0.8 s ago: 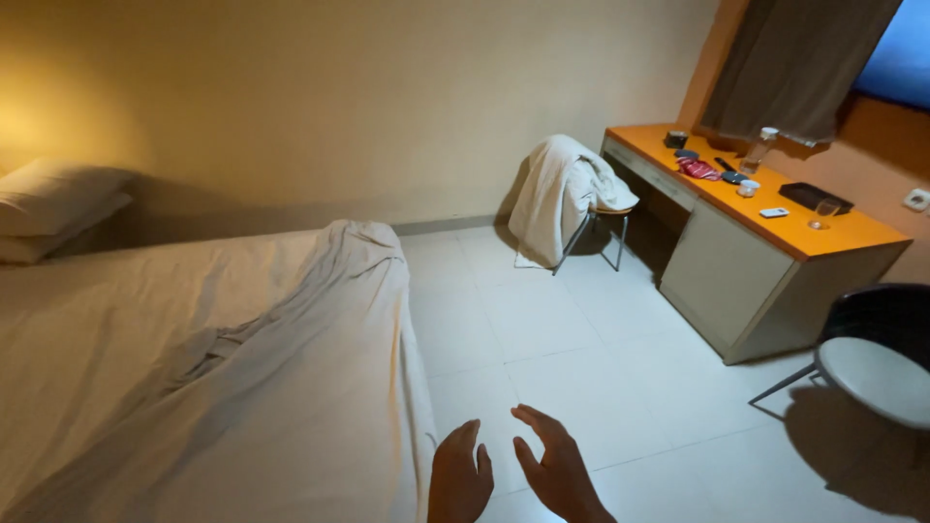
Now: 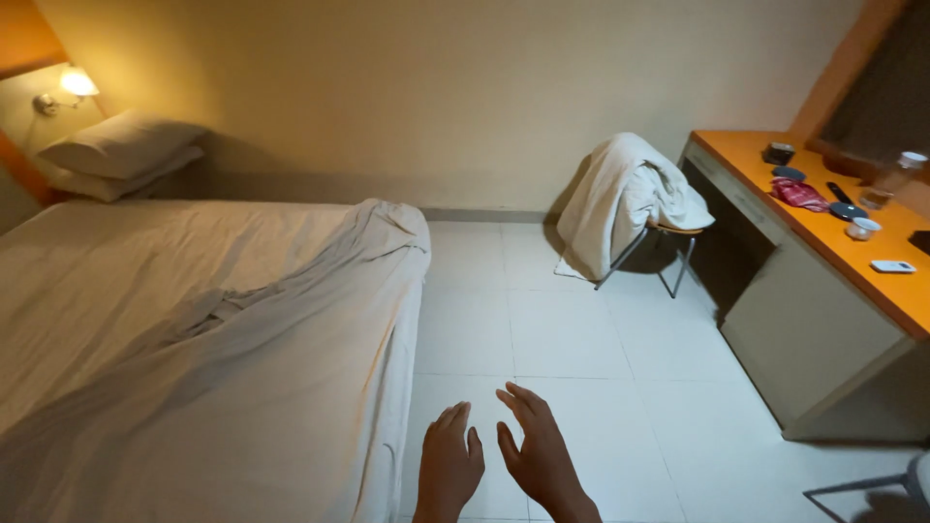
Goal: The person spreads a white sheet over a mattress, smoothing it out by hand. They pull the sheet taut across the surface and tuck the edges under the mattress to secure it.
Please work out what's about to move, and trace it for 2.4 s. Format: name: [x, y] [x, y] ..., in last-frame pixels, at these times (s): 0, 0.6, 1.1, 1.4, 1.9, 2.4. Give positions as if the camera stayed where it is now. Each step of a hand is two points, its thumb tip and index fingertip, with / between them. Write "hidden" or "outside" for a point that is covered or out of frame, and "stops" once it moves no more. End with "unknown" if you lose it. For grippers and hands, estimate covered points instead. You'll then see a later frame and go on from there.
left hand: [472, 430]/[464, 406] [484, 427]/[474, 404] [482, 425]/[472, 405] [489, 422]/[477, 401] [489, 423]/[476, 402] [481, 422]/[474, 402]
right hand: [498, 429]/[499, 392] [507, 425]/[501, 386] [507, 424]/[498, 386] [518, 421]/[506, 385] [523, 415]/[514, 381] [506, 420]/[493, 383]

